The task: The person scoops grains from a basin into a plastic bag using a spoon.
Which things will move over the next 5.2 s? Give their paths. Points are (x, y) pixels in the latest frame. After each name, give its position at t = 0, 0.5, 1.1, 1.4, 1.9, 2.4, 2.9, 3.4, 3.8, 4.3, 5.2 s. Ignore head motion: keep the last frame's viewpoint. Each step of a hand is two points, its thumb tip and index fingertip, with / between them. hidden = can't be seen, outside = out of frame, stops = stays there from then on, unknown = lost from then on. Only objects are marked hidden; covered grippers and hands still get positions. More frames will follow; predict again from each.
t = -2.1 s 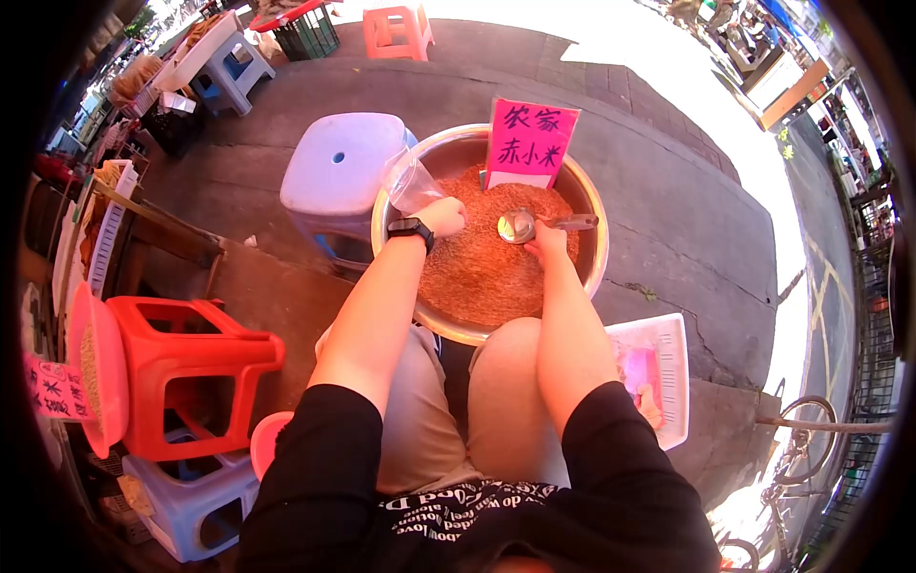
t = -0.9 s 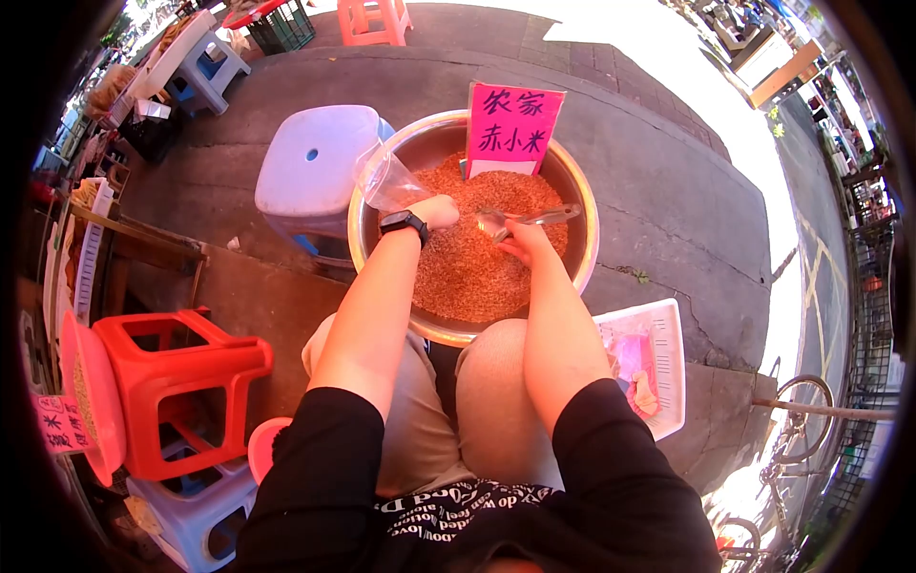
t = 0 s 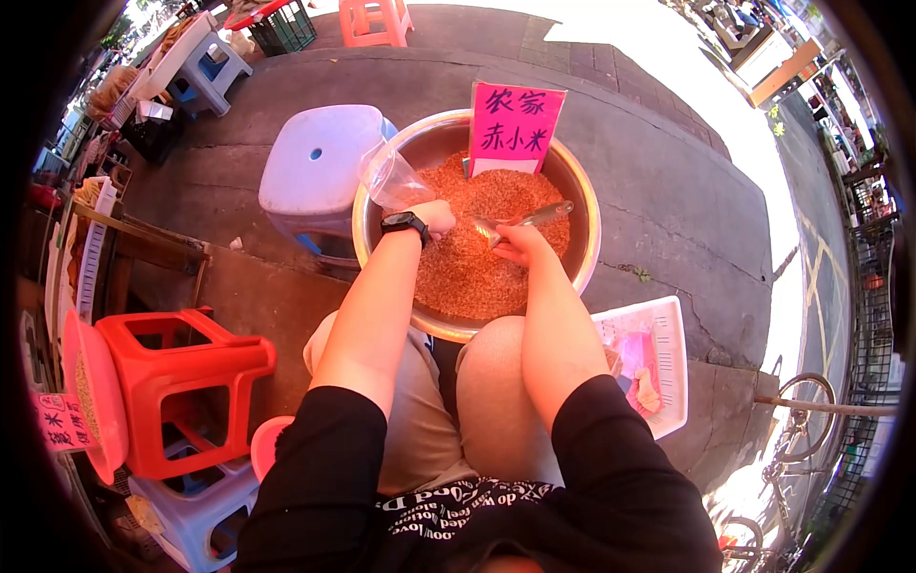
metal serving spoon: (514, 225) (510, 225) (506, 218) (520, 185) (496, 157) (473, 151) (536, 206) (533, 217) (522, 220) (509, 225) (517, 200)
clear plastic bag: (395, 179) (395, 179) (395, 179) (394, 193) (418, 202) (433, 190) (406, 196) (394, 198) (393, 200) (388, 201) (410, 197)
left hand: (443, 223)/(447, 224) (447, 217)/(454, 217) (363, 128)/(372, 124) (359, 172)/(366, 168) (422, 192)/(401, 172) (432, 189)/(421, 169) (376, 178)/(371, 164) (350, 185)/(347, 170) (353, 195)/(354, 185) (352, 200)/(355, 192) (396, 187)/(390, 158)
right hand: (496, 226)/(495, 223) (491, 228)/(492, 230) (501, 215)/(499, 220) (519, 181)/(514, 186) (495, 149)/(488, 153) (474, 148)/(471, 145) (536, 198)/(533, 193) (532, 212)/(530, 201) (516, 218)/(514, 210) (493, 224)/(489, 216) (514, 196)/(508, 190)

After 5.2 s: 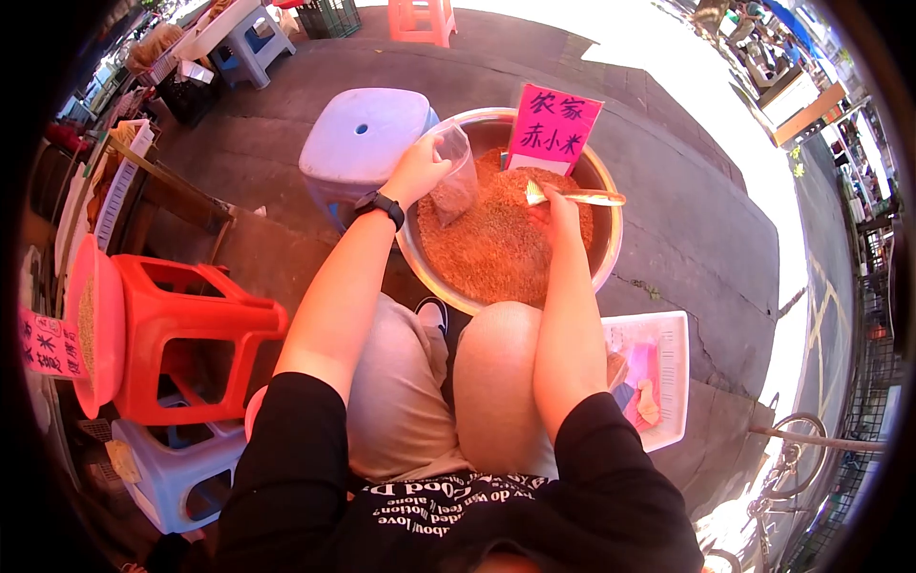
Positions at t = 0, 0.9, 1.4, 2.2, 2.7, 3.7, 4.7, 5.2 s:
metal serving spoon: (550, 193) (530, 144) (521, 141) (574, 196) stops
left hand: (444, 162)/(441, 136) (475, 171)/(463, 135) (469, 165)/(458, 135) (456, 173)/(460, 168) (453, 243)/(443, 239) (487, 267)/(468, 261) (503, 209)/(488, 209) (481, 268)/(460, 253)
right hand: (547, 189)/(542, 184) (526, 142)/(525, 135) (523, 137)/(523, 121) (578, 194)/(579, 186) (576, 195)/(578, 190) (572, 214)/(574, 211) (557, 209)/(557, 211) (574, 218)/(576, 218)

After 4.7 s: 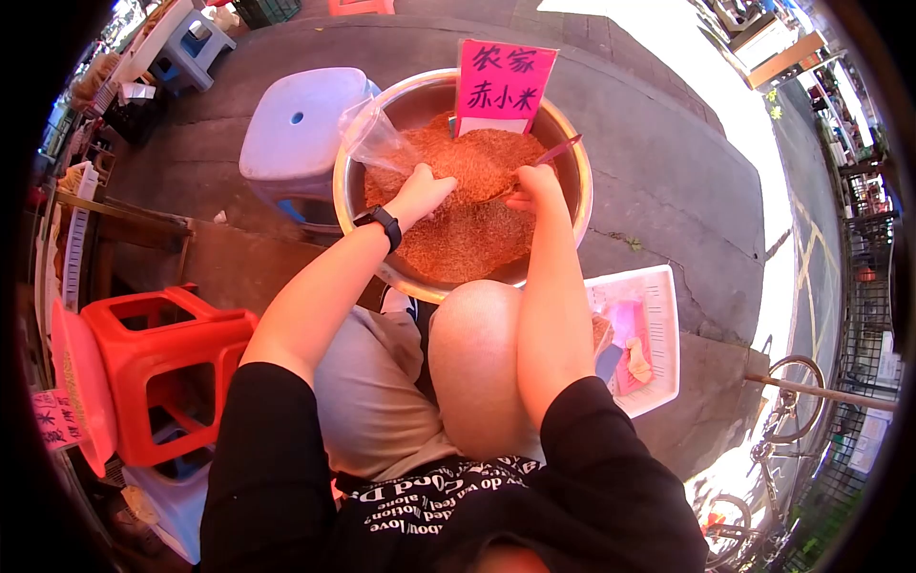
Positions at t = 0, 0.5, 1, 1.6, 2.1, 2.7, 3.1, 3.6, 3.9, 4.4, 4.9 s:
metal serving spoon: (535, 162) (535, 159) (509, 185) (538, 133) (507, 202) (494, 211) stops
left hand: (452, 184)/(437, 184) (439, 249)/(416, 235) (469, 265)/(431, 239) (439, 171)/(430, 160) (435, 198)/(439, 197) (449, 201)/(464, 194) (462, 206)/(475, 205) (451, 191)/(455, 183) (459, 194)/(459, 186) (454, 193)/(452, 186) (454, 213)/(453, 205)
right hand: (516, 173)/(517, 175) (537, 182)/(539, 181) (505, 220)/(501, 229) (541, 125)/(545, 122) (516, 187)/(512, 196) (498, 197)/(494, 205) (501, 195)/(497, 202) (499, 190)/(498, 198) stops

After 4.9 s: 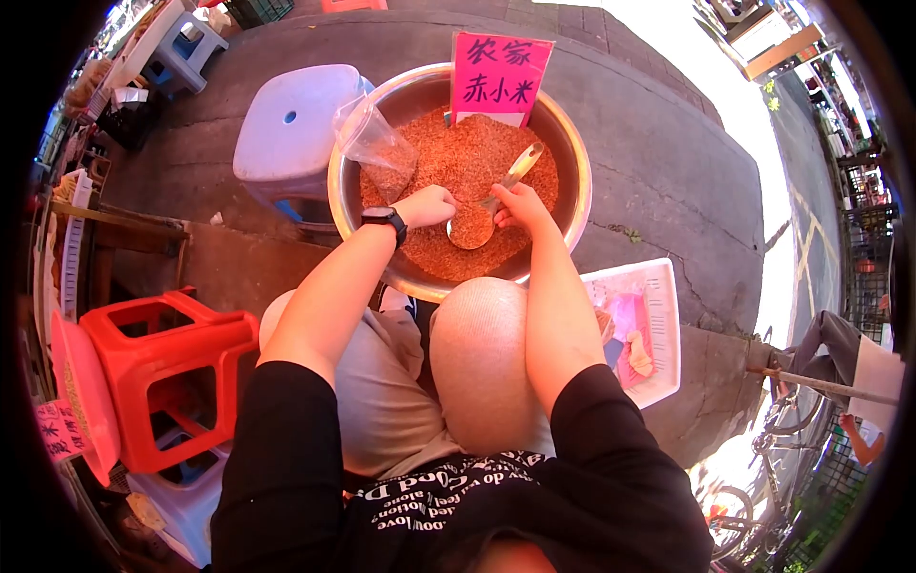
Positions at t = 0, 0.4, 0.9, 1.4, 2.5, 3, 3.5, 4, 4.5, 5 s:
metal serving spoon: (491, 202) (491, 202) (492, 201) (492, 203) (513, 135) (502, 103) (465, 96) (518, 105) (505, 193) (506, 194)
clear plastic bag: (375, 146) (375, 146) (375, 146) (375, 146) (381, 150) (396, 151) (407, 161) (391, 143) stops
left hand: (451, 211)/(451, 202) (450, 213)/(454, 207) (453, 195)/(453, 178) (452, 186)/(451, 168) (334, 115)/(321, 118) (385, 133)/(374, 156) (398, 130)/(396, 155) (360, 111)/(354, 125) (464, 174)/(472, 167) (470, 162)/(481, 153)
right hand: (493, 186)/(495, 196) (493, 186)/(496, 196) (493, 185)/(496, 197) (494, 187)/(494, 197) (528, 126)/(516, 135) (521, 88)/(512, 88) (470, 95)/(472, 91) (524, 103)/(527, 98) (510, 179)/(506, 183) (512, 180)/(506, 184)

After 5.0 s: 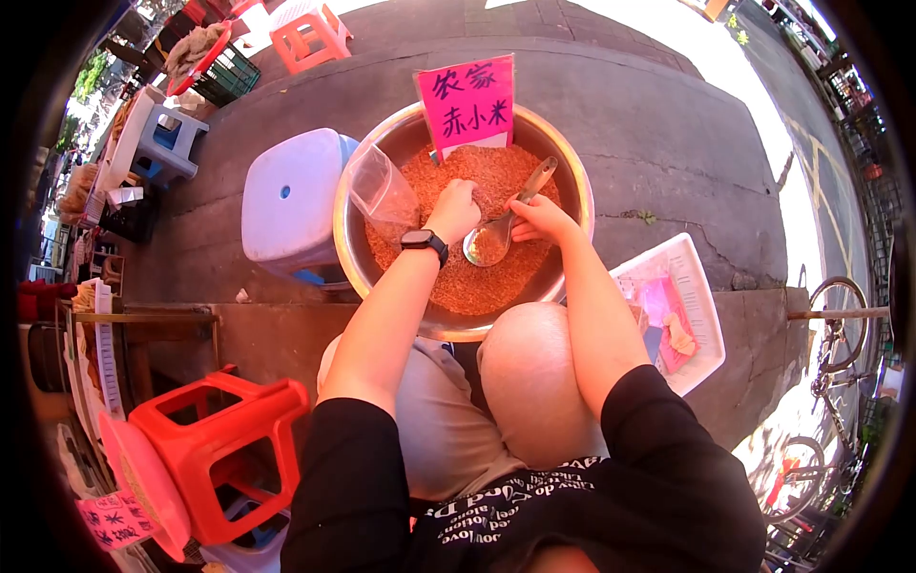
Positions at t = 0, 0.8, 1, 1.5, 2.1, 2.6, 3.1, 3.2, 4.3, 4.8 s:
metal serving spoon: (508, 218) (507, 219) (507, 220) (508, 219) (508, 220) (509, 219) (509, 220) (509, 221) (518, 205) (487, 151)
left hand: (466, 197)/(474, 185) (471, 224)/(479, 220) (461, 198)/(466, 188) (480, 221)/(491, 215) (458, 217)/(459, 213) (480, 227)/(490, 220) (478, 204)/(480, 195) (466, 217)/(462, 213) (406, 141)/(413, 143) (361, 196)/(351, 219)
right hand: (511, 203)/(506, 208) (512, 204)/(507, 209) (512, 204)/(507, 209) (513, 205)/(508, 209) (512, 205)/(508, 210) (512, 206)/(508, 210) (512, 207)/(509, 212) (513, 206)/(508, 212) (526, 187)/(521, 194) (500, 134)/(494, 138)

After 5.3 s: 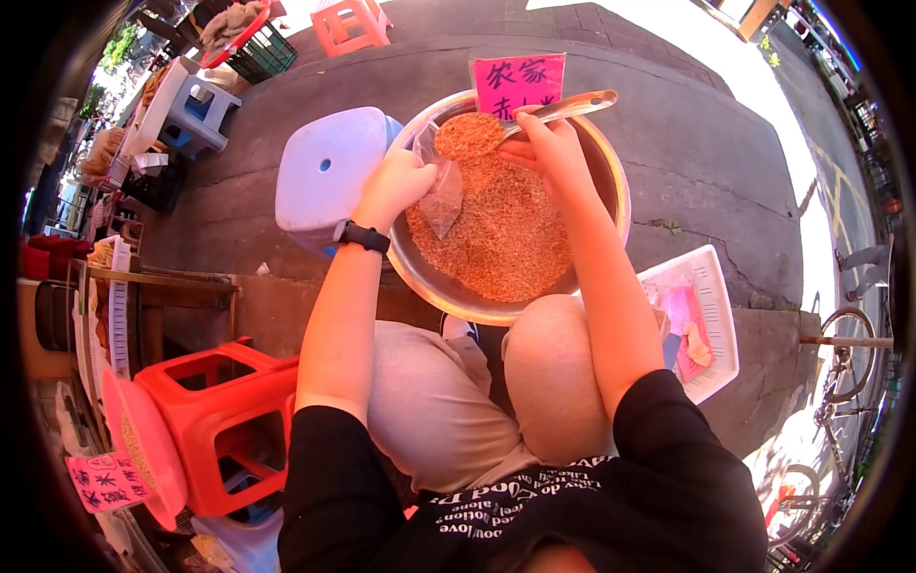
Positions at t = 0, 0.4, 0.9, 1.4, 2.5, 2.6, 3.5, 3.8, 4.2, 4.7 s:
metal serving spoon: (511, 126) (506, 129) (503, 129) (506, 126) (558, 182) (557, 198) (555, 209) stops
clear plastic bag: (441, 186) (444, 189) (450, 189) (456, 190) (413, 184) (426, 172) stops
left hand: (429, 173)/(427, 187) (437, 172)/(436, 187) (449, 172)/(441, 186) (462, 175)/(451, 189) (353, 166)/(345, 175) (383, 126)/(377, 123) (516, 193)/(529, 191) (521, 201)/(534, 199) (527, 191)/(540, 188) (524, 197)/(531, 196)
right hand: (522, 112)/(517, 113) (513, 119)/(507, 116) (510, 119)/(504, 117) (517, 122)/(511, 118) (566, 164)/(561, 170) (562, 180)/(557, 189) (558, 194)/(554, 202) stops

